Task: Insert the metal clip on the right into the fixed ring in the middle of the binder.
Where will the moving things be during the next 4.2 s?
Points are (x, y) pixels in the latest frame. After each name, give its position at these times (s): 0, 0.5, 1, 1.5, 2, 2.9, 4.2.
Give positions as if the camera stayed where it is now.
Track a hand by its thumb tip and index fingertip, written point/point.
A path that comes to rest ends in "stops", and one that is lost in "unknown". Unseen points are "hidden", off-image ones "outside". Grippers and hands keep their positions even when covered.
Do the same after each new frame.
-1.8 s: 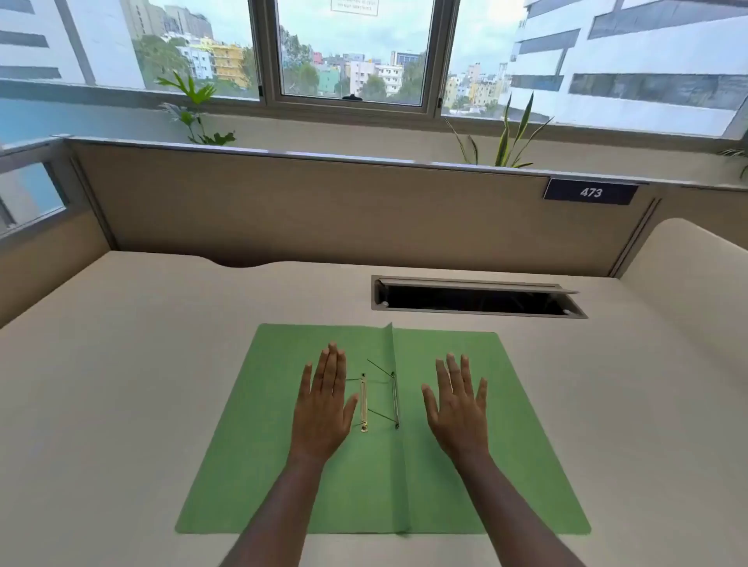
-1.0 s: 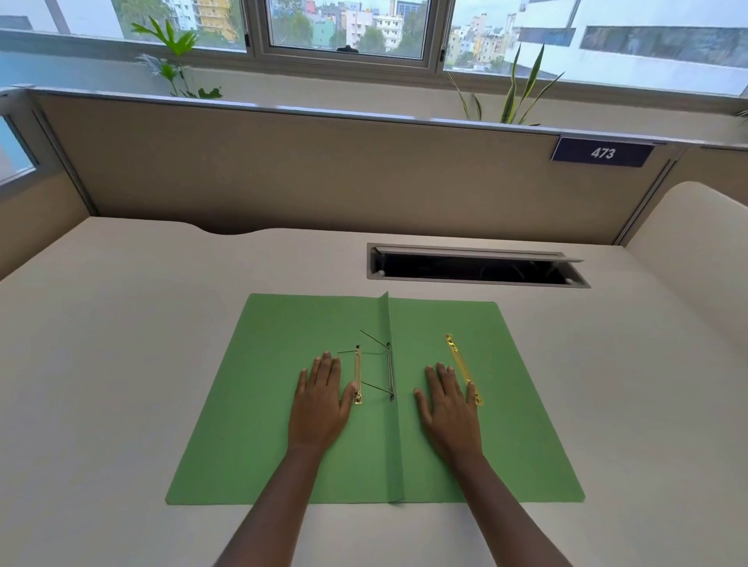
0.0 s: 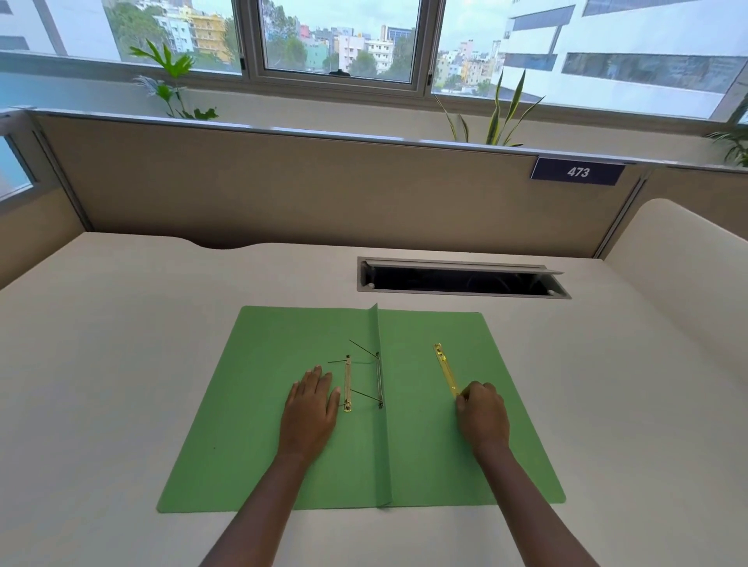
gold metal clip: (451, 376) (450, 377) (408, 363) (398, 361) (380, 360) stops
left hand: (334, 387)/(329, 368) (350, 352)/(354, 336) (410, 372)/(407, 368) (366, 349)/(369, 346) (360, 335)/(374, 342) (365, 339)/(375, 341) (376, 378)/(380, 382)
right hand: (466, 395)/(469, 399) (468, 397)/(467, 405) (425, 395)/(424, 395) (404, 383)/(400, 382) (387, 376)/(382, 376) (383, 380)/(379, 380) (383, 372)/(381, 374)

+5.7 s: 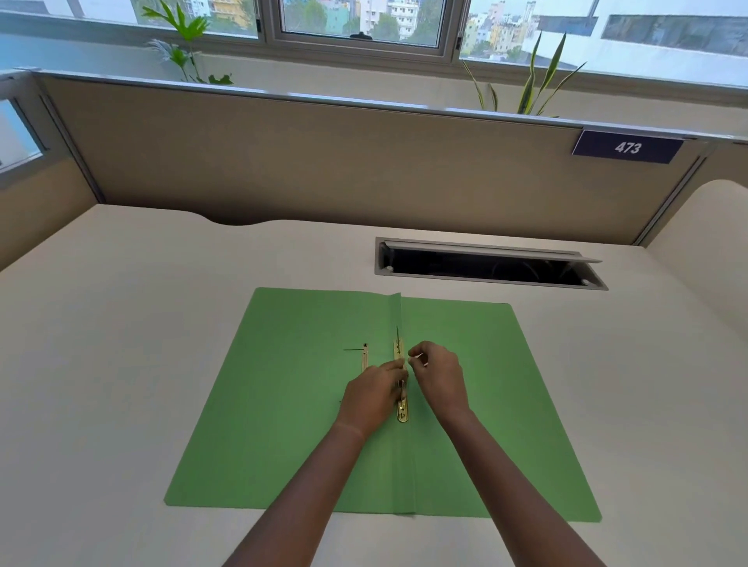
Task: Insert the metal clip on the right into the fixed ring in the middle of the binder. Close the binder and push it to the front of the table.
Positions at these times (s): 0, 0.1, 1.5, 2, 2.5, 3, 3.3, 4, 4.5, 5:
left hand: (396, 384)/(406, 374) (396, 383)/(407, 375) (398, 384)/(407, 373) (398, 385)/(407, 373) (401, 388)/(407, 370) (402, 387)/(407, 369) (400, 388)/(406, 372) (300, 376)/(280, 357) (238, 372)/(205, 373) (223, 330)/(216, 345)
right hand: (415, 356)/(412, 353) (413, 353)/(410, 345) (399, 333)/(405, 317) (400, 402)/(403, 390) (407, 409)/(406, 409) (413, 432)/(407, 418) (407, 422)/(405, 414) (435, 430)/(443, 395) stops

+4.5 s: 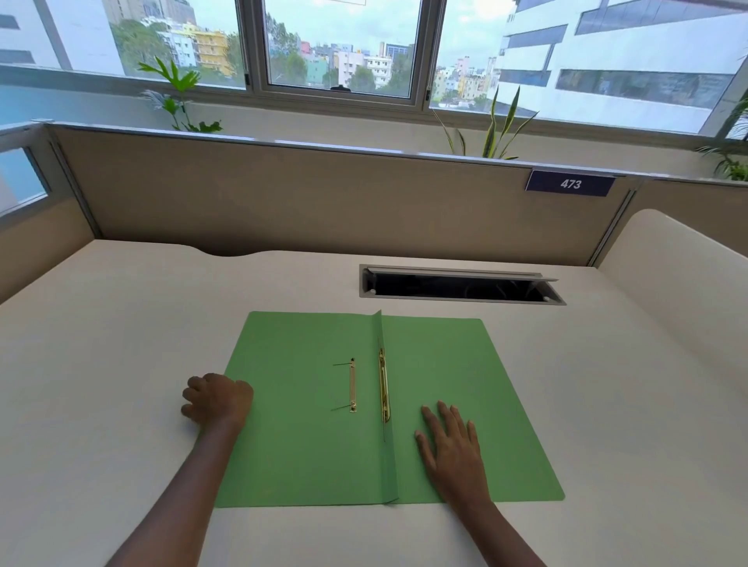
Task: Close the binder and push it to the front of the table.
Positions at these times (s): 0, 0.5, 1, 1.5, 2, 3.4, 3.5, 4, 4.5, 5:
green paper binder: (374, 400) (373, 400) (405, 394) (471, 386) (457, 401) (438, 360) (430, 353) (386, 325) (336, 296) (311, 287)
left hand: (236, 387)/(205, 389) (225, 347)/(217, 362) (333, 269)/(346, 264) (445, 393)/(438, 360) (428, 423)/(424, 388) (369, 349)/(375, 337) (358, 340)/(361, 329) (322, 345)/(318, 329) (271, 339)/(270, 322) (250, 319)/(251, 307)
right hand: (418, 431)/(424, 400) (420, 428)/(427, 399) (461, 358)/(448, 357) (550, 315)/(512, 338) (505, 408)/(521, 392) (508, 400)/(498, 401) (496, 399)/(487, 396) (452, 362)/(450, 359) (392, 324)/(395, 327) (358, 313)/(365, 317)

